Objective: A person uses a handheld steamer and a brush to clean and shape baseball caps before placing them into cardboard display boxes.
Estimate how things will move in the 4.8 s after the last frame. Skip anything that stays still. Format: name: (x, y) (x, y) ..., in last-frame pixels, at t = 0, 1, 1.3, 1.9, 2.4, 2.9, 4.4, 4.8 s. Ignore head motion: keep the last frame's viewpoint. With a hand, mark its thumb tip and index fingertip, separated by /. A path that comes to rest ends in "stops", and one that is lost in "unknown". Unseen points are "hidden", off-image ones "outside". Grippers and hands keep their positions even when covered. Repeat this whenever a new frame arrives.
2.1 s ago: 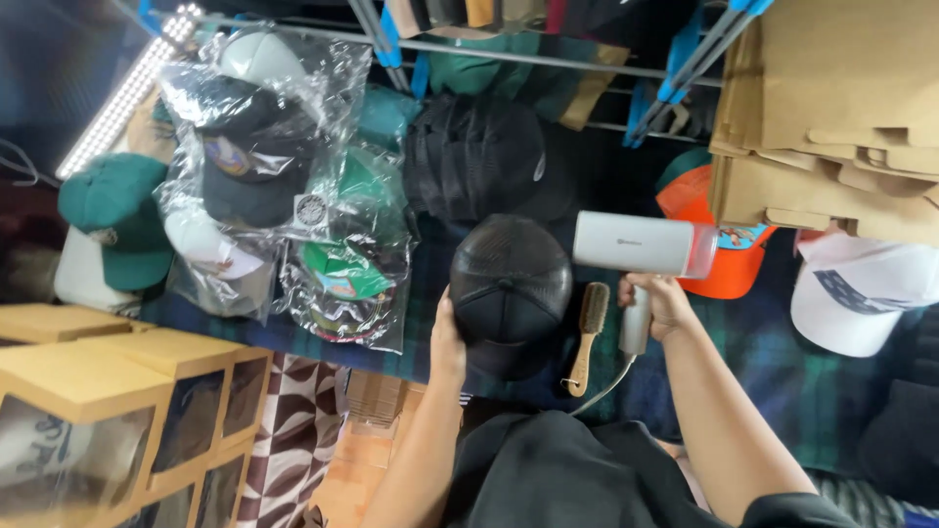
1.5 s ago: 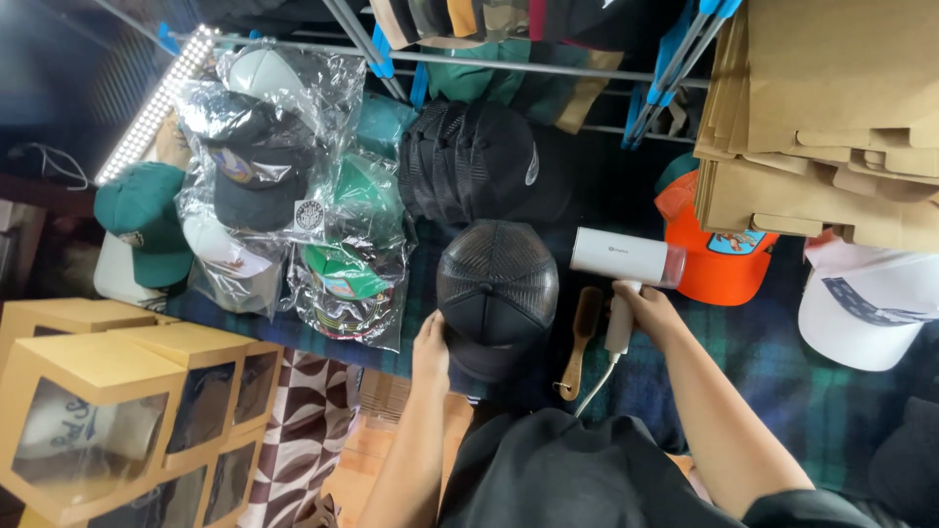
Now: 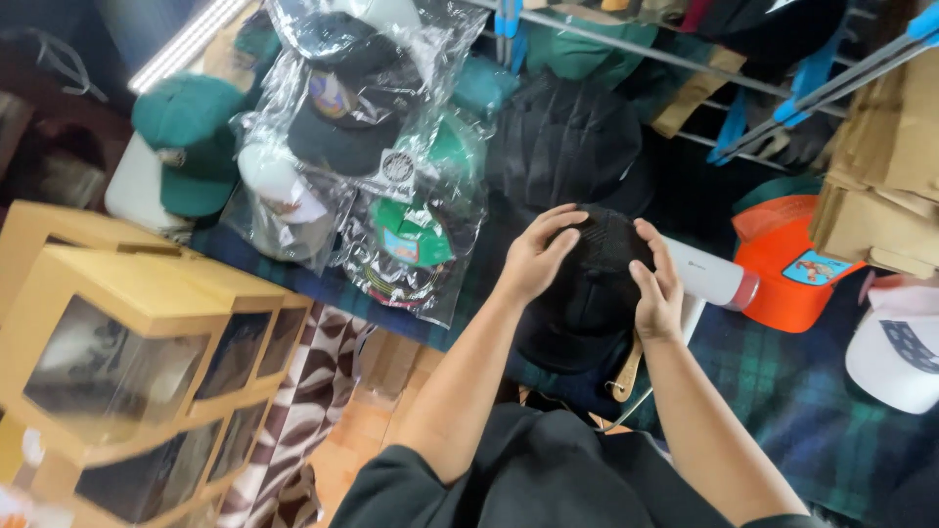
black mesh cap: (584, 286) (603, 297) (599, 291) (589, 272) stops
cardboard display box: hidden hidden hidden hidden outside outside outside (832, 444)
left hand: (576, 232)/(584, 214) (589, 263)/(603, 242) (584, 258)/(600, 237) (608, 251)/(625, 241) (911, 227)/(924, 174) outside/(915, 164) (891, 336)/(900, 349) (727, 343)/(737, 377)
right hand: (633, 261)/(641, 227) (641, 316)/(650, 288) (624, 337)/(640, 294) (874, 303)/(868, 281) outside outside outside outside

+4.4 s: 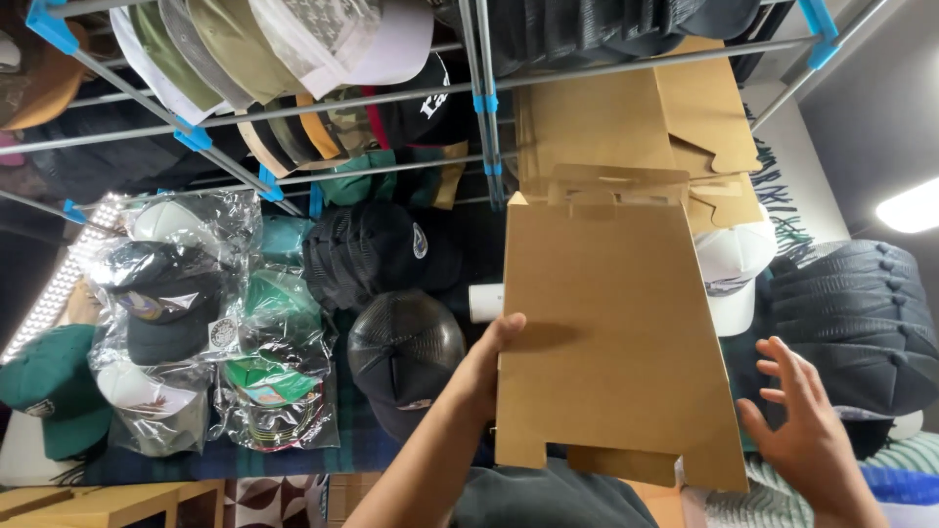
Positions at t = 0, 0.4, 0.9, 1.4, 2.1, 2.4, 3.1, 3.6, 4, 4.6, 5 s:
cardboard display box: (609, 330) (512, 421) (372, 498) outside outside (606, 494) (563, 450) (524, 466) (527, 482) outside outside
left hand: (520, 318)/(569, 317) (427, 373)/(476, 392) (262, 440)/(346, 406) outside/(287, 461) outside/(500, 459) (475, 442)/(509, 365) (429, 476)/(497, 470) (432, 442)/(456, 379) (448, 428)/(448, 433) (442, 443)/(464, 420) (427, 419)/(480, 407)
right hand: (745, 408)/(773, 341) (575, 485)/(605, 474) outside outside outside outside outside/(653, 469) outside/(639, 461) outside/(643, 487) outside/(692, 527) outside/(697, 498)

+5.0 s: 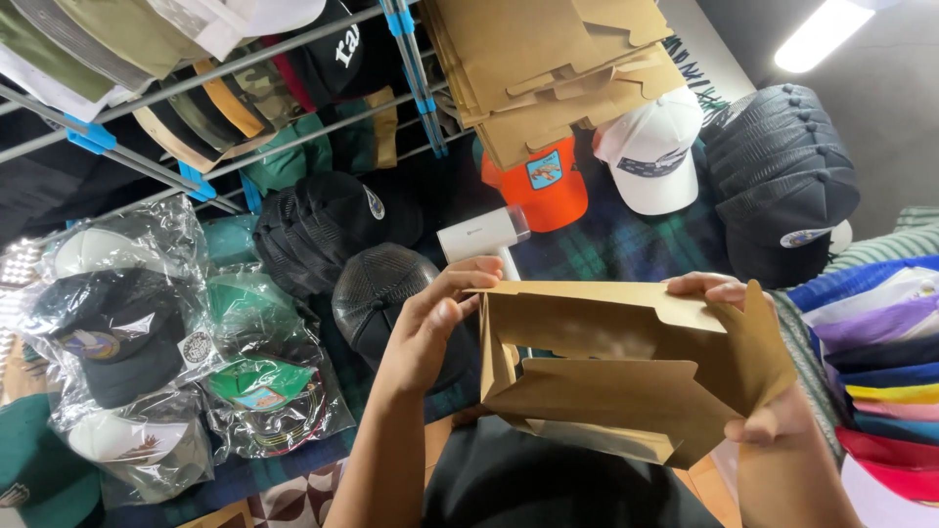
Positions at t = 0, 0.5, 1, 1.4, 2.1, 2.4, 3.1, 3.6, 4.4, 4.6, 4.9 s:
cardboard display box: (624, 367) (621, 338) (596, 341) (591, 306) (611, 319) (602, 328) (612, 350) (602, 347) (625, 305) (641, 276) (621, 267)
left hand: (450, 304)/(494, 291) (502, 338)/(473, 242) (446, 299)/(412, 240) (456, 300)/(452, 248) (542, 326)/(536, 276) (573, 370)/(557, 285) (591, 400)/(587, 292) (570, 353)/(518, 285) (558, 299)/(533, 258) (589, 314)/(584, 270) (588, 282)/(591, 299)
right hand: (739, 431)/(712, 295) (734, 393)/(694, 279) (716, 380)/(687, 254) (681, 367)/(694, 274) (672, 347)/(687, 302) (642, 364)/(653, 298) (637, 417)/(644, 325) (629, 355)/(683, 279) (722, 355)/(714, 289) (695, 331)/(692, 300) (666, 305)/(663, 306)

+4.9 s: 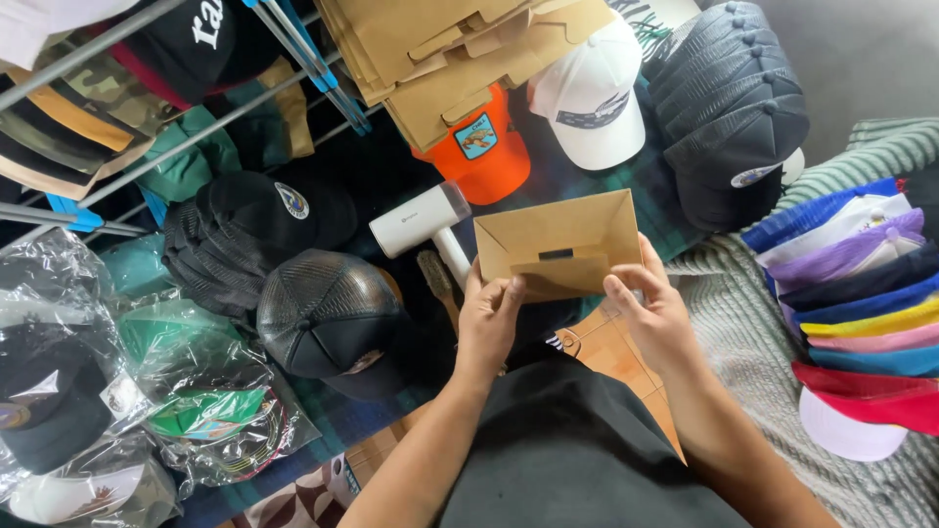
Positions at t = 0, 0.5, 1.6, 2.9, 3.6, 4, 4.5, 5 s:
cardboard display box: (559, 246) (566, 260) (571, 248) (582, 245) (567, 216) stops
left hand: (521, 274)/(530, 288) (528, 284)/(525, 306) (547, 279)/(502, 256) (527, 303)/(496, 244) (485, 313)/(458, 276) (300, 369)/(284, 347) (288, 352)/(247, 343) (258, 340)/(245, 311)
right hand: (609, 283)/(606, 283) (610, 286)/(615, 308) (606, 271)/(682, 218) (684, 269)/(677, 234) (645, 226)/(641, 187) (605, 224)/(589, 207) (352, 296)/(358, 255) (359, 287)/(362, 250)

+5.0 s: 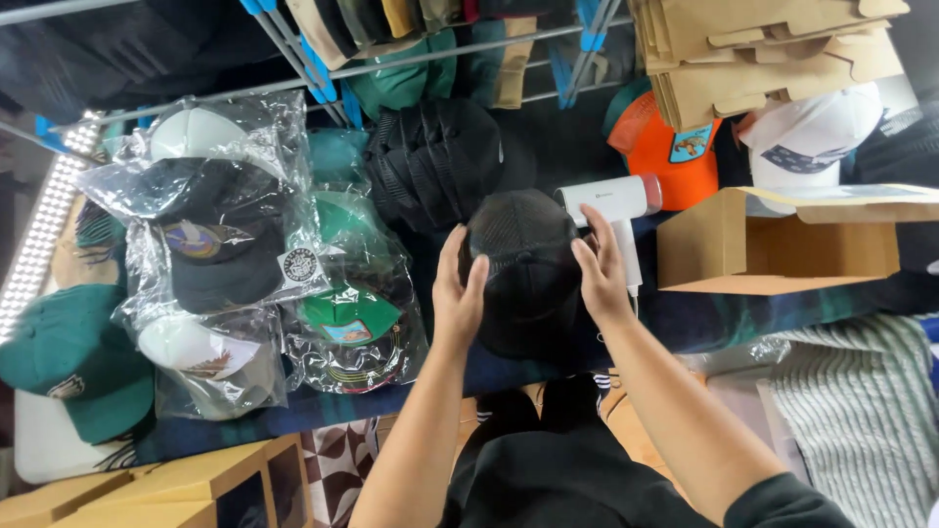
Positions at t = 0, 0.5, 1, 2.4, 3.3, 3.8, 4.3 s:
black mesh cap: (524, 268) (511, 269) (509, 270) hidden hidden hidden (523, 249)
left hand: (480, 255)/(461, 226) (463, 277)/(457, 248) (509, 385)/(516, 395) outside outside outside outside
right hand: (576, 241)/(585, 207) (571, 268)/(577, 245) (573, 334)/(574, 315) outside outside outside outside

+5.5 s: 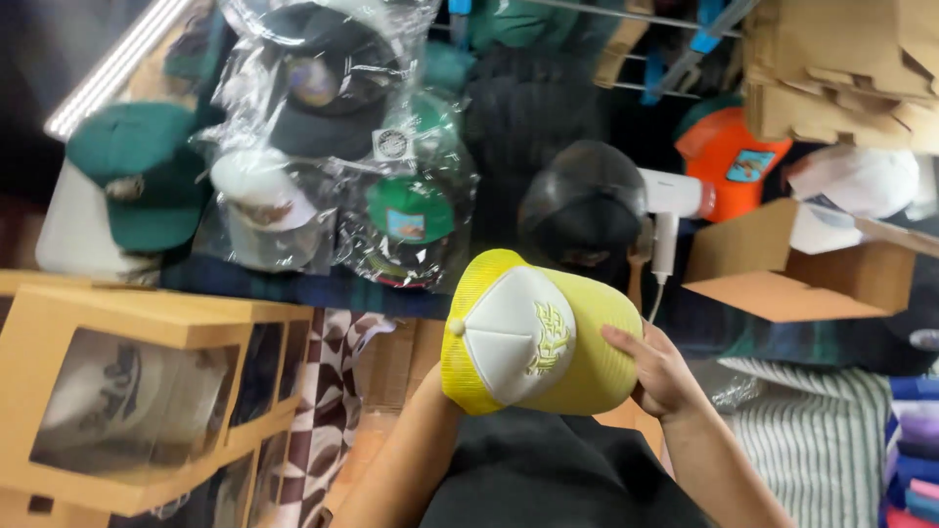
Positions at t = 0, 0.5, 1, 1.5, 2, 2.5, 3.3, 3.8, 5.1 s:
yellow and white mesh cap: (536, 334) (568, 295) (618, 276) (545, 286) (473, 317) (359, 301) outside outside outside
left hand: (468, 290)/(491, 290) (476, 279)/(484, 269) (530, 245)/(541, 247) (472, 307)/(476, 296) (408, 334)/(416, 309) (232, 453)/(256, 384) outside outside outside
right hand: (600, 320)/(595, 314) (661, 287)/(653, 285) (717, 262)/(674, 267) (629, 252)/(600, 273) (558, 298)/(532, 320) (444, 384)/(421, 339) outside outside outside/(83, 522)

